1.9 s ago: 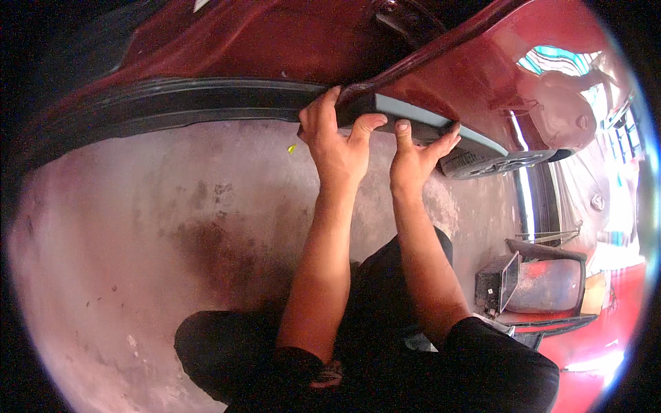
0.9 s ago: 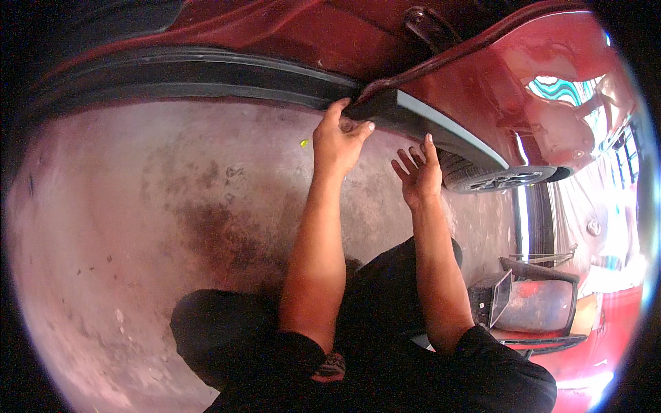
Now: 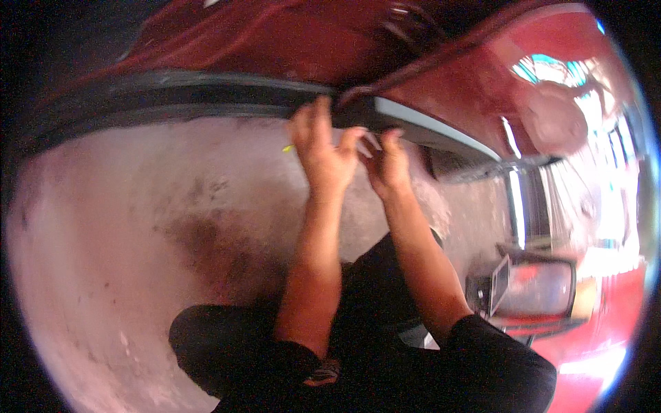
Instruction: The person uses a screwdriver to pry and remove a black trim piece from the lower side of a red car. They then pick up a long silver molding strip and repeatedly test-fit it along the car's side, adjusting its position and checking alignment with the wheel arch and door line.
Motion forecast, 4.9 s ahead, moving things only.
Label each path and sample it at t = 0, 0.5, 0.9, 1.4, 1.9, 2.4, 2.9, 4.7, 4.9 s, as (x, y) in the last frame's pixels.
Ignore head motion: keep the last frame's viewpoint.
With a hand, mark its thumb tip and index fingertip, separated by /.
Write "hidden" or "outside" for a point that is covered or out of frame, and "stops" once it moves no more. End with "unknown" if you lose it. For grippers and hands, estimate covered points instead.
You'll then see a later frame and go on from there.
black and silver door molding strip: (432, 127) (414, 129) (401, 128) (418, 118) (418, 124) (416, 117) (426, 120) (418, 124) (419, 124)
left hand: (362, 125)/(327, 99) (345, 127)/(319, 97) (333, 129)/(310, 99) (354, 130)/(304, 100) (344, 127)/(320, 107) (342, 129)/(312, 95) (343, 129)/(317, 99) (342, 133)/(317, 110) (342, 127)/(318, 107)
right hand: (392, 128)/(378, 120) (451, 149)/(427, 124) (443, 138)/(429, 112) (445, 137)/(428, 106) (436, 136)/(414, 112) (428, 128)/(410, 107) (429, 128)/(416, 108) (441, 138)/(425, 113) (444, 133)/(425, 106)

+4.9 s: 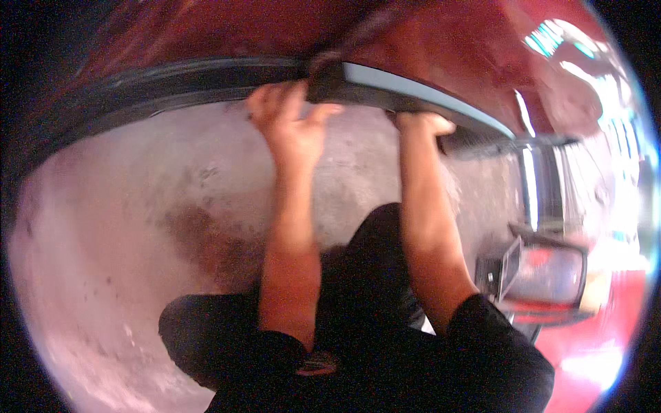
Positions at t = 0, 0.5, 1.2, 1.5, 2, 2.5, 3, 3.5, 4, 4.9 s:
black and silver door molding strip: (423, 99) (414, 99) (413, 99) (421, 103) (419, 94) (409, 97) (410, 114) (404, 109) (409, 103) (409, 103)
left hand: (333, 105)/(304, 84) (330, 105)/(298, 76) (352, 103)/(293, 65) (356, 98)/(301, 66) (367, 92)/(312, 62) (347, 94)/(304, 68) (328, 117)/(275, 89) (298, 123)/(283, 100) (293, 118)/(269, 99) (321, 117)/(302, 96)
right hand: (454, 110)/(433, 80) (462, 114)/(448, 89) (411, 99)/(430, 91) (409, 107)/(429, 97) (465, 93)/(452, 86) (370, 98)/(438, 104) (424, 123)/(416, 126) (423, 122)/(383, 120) (426, 121)/(390, 120) (411, 117)/(376, 115)

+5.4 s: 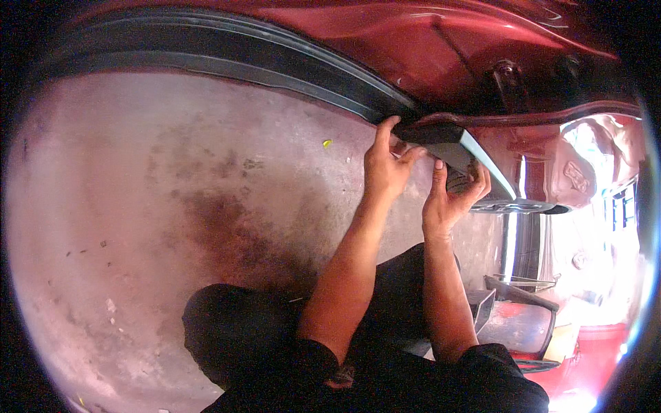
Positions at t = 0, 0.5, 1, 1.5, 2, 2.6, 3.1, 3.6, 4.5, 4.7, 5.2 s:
black and silver door molding strip: (473, 155) (470, 151) (473, 157) (462, 143) (461, 142) (462, 138) (455, 137) (456, 138) (483, 168) (455, 156) (446, 154)
left hand: (419, 150)/(397, 119) (422, 150)/(399, 122) (423, 151)/(406, 121) (425, 149)/(413, 126) (438, 152)/(415, 124) (439, 146)/(411, 120) (414, 147)/(401, 119) (416, 146)/(402, 121) (413, 136)/(402, 107) (399, 142)/(389, 102) (344, 123)/(330, 91)
right hand: (442, 163)/(482, 161) (448, 151)/(518, 152) (435, 162)/(486, 145) (462, 151)/(473, 116) (462, 145)/(473, 114) (462, 142)/(474, 115) (456, 145)/(470, 116) (457, 145)/(471, 113) (429, 146)/(441, 126) (468, 180)/(479, 170) (481, 192)/(485, 191)

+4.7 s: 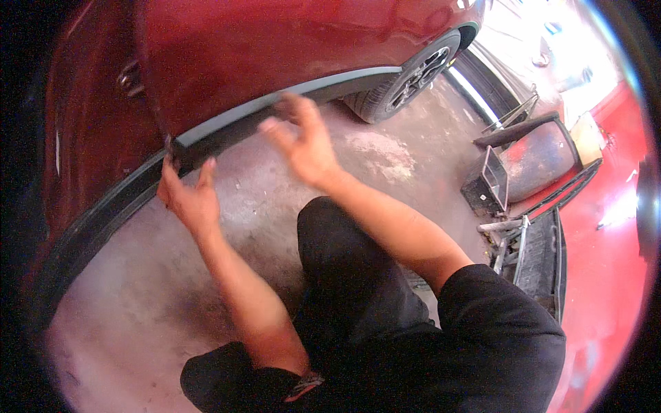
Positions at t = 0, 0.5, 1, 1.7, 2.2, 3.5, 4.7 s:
black and silver door molding strip: (263, 109) (282, 105) (291, 100) (299, 97) (290, 102) (298, 143) (289, 109)
red car rear door: (258, 41) (258, 41) (258, 41) (258, 41) (258, 41) outside (249, 29)
left hand: (206, 162)/(164, 153) (169, 192)/(141, 188) (165, 197)/(143, 192) (157, 194)/(141, 195) (175, 178)/(157, 184) (220, 222)/(194, 223) (175, 187)/(159, 187)
right hand: (270, 126)/(282, 99) (372, 87)/(378, 81) (372, 87)/(374, 86) (385, 74)/(381, 76) (444, 18)/(456, 22) outside (464, 25)/(471, 24)

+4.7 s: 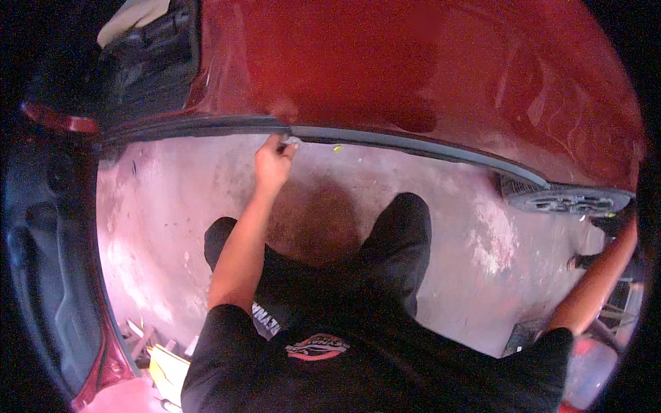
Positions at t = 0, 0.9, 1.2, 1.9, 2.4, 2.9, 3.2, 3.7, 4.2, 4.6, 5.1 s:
black and silver door molding strip: (423, 148) (428, 138) (425, 134) (421, 139) (425, 136) (424, 138) (436, 138) (417, 136) (448, 143) (455, 137) (459, 146)
red car rear door: (434, 52) (437, 87) stops
left hand: (298, 142)/(287, 134) (332, 140)/(328, 122) (334, 141)/(330, 122) (344, 141)/(332, 126) (342, 136)/(325, 119) (304, 126)/(290, 113) (309, 120)/(290, 108) (321, 137)/(301, 119) (355, 140)/(346, 123) (364, 140)/(357, 121) (370, 142)/(364, 124)
right hand: (622, 187)/(629, 190) (457, 154)/(431, 143) (453, 153)/(426, 144) (441, 151)/(414, 129) (461, 160)/(444, 152) (486, 167)/(483, 146) (488, 167)/(484, 156) (525, 180)/(514, 163) (524, 186)/(514, 169) (521, 185)/(511, 176) (494, 181)/(492, 183)

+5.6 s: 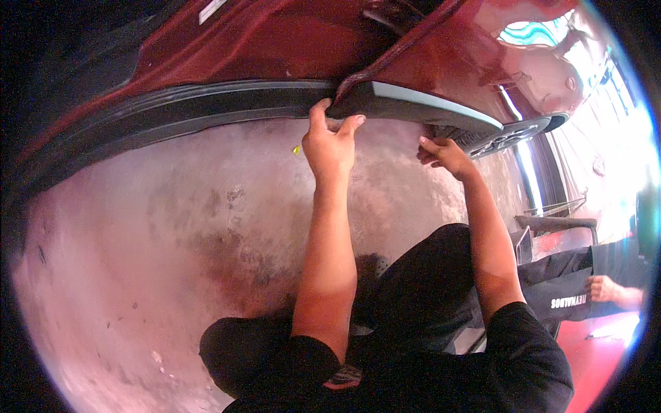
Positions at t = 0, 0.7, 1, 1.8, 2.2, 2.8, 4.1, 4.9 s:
black and silver door molding strip: (429, 107) (432, 115) (449, 127) (453, 133) (463, 137) (466, 140) (456, 149) (426, 127)
left hand: (361, 118)/(329, 103) (353, 98)/(315, 81) (364, 109)/(324, 81) (356, 117)/(327, 103) (348, 120)/(332, 106) (341, 126)/(326, 116) (382, 174)/(344, 144) (384, 159)/(357, 131)
right hand: (422, 139)/(422, 153) (385, 113)/(381, 137) (353, 214)/(357, 195) (388, 161)/(405, 112) (350, 179)/(386, 120) (352, 167)/(370, 116) (331, 238)/(327, 211) (487, 137)/(464, 129)

